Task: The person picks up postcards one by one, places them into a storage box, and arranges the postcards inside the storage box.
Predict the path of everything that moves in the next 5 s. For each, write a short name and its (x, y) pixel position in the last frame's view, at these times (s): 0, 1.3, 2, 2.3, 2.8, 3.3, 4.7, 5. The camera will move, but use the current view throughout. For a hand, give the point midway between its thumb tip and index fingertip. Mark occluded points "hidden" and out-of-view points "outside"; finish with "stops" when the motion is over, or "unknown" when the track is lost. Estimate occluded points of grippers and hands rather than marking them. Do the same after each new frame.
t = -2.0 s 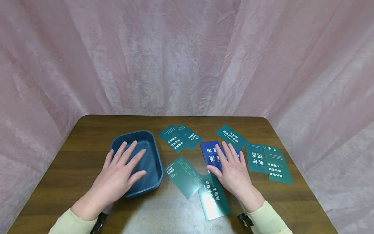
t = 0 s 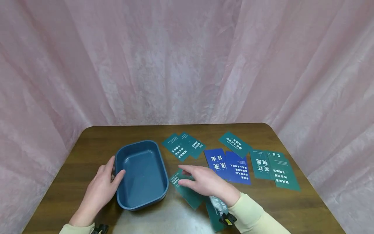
blue plastic storage box: (141, 175) (152, 175) (152, 175) (151, 175) stops
green postcard with gold characters: (188, 190) (188, 190) (188, 190) (188, 190) (188, 190) (187, 188) (188, 184) (193, 182)
left hand: (118, 163) (133, 158) (133, 158) (132, 159) stops
right hand: (176, 172) (171, 191) (171, 192) (171, 192) (179, 182) (193, 180) (193, 176) (196, 176)

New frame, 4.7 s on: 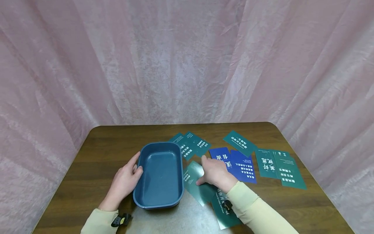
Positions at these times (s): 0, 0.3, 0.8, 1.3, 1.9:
green postcard with gold characters: (198, 182) (203, 180) (207, 180) (208, 178) (196, 174)
right hand: (199, 175) (202, 175) (209, 169) (212, 170) (208, 167)

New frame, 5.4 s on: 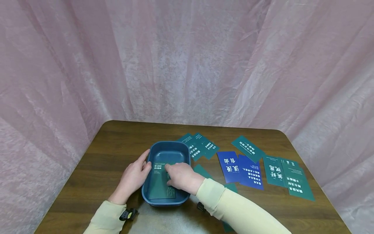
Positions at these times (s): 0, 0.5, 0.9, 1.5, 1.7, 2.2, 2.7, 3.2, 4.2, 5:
green postcard reading 你是人间四月天: (202, 172) (202, 172) (202, 172) (202, 172) (202, 172) (202, 172) (205, 185) stops
right hand: (165, 177) (164, 177) (164, 177) (176, 161) (185, 158) (202, 166) (206, 177) (204, 180) (203, 184) (204, 183)

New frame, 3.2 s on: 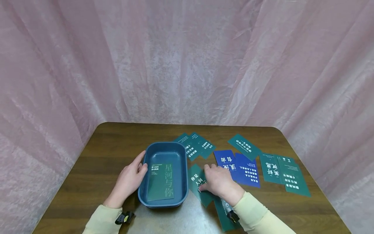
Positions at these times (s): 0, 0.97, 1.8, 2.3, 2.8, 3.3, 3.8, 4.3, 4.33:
green postcard reading 你是人间四月天: (202, 185) (202, 186) (204, 188) (203, 190) (204, 188) (207, 190) (210, 183) (207, 168) (205, 167)
right hand: (201, 180) (200, 183) (201, 183) (201, 182) (203, 178) (207, 176) (213, 174) (217, 164) (217, 164)

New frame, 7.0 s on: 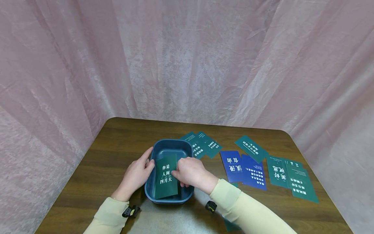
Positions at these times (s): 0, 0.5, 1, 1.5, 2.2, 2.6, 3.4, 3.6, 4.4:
right hand: (175, 178) (173, 175) (174, 173) (173, 173) (167, 183) (163, 188) stops

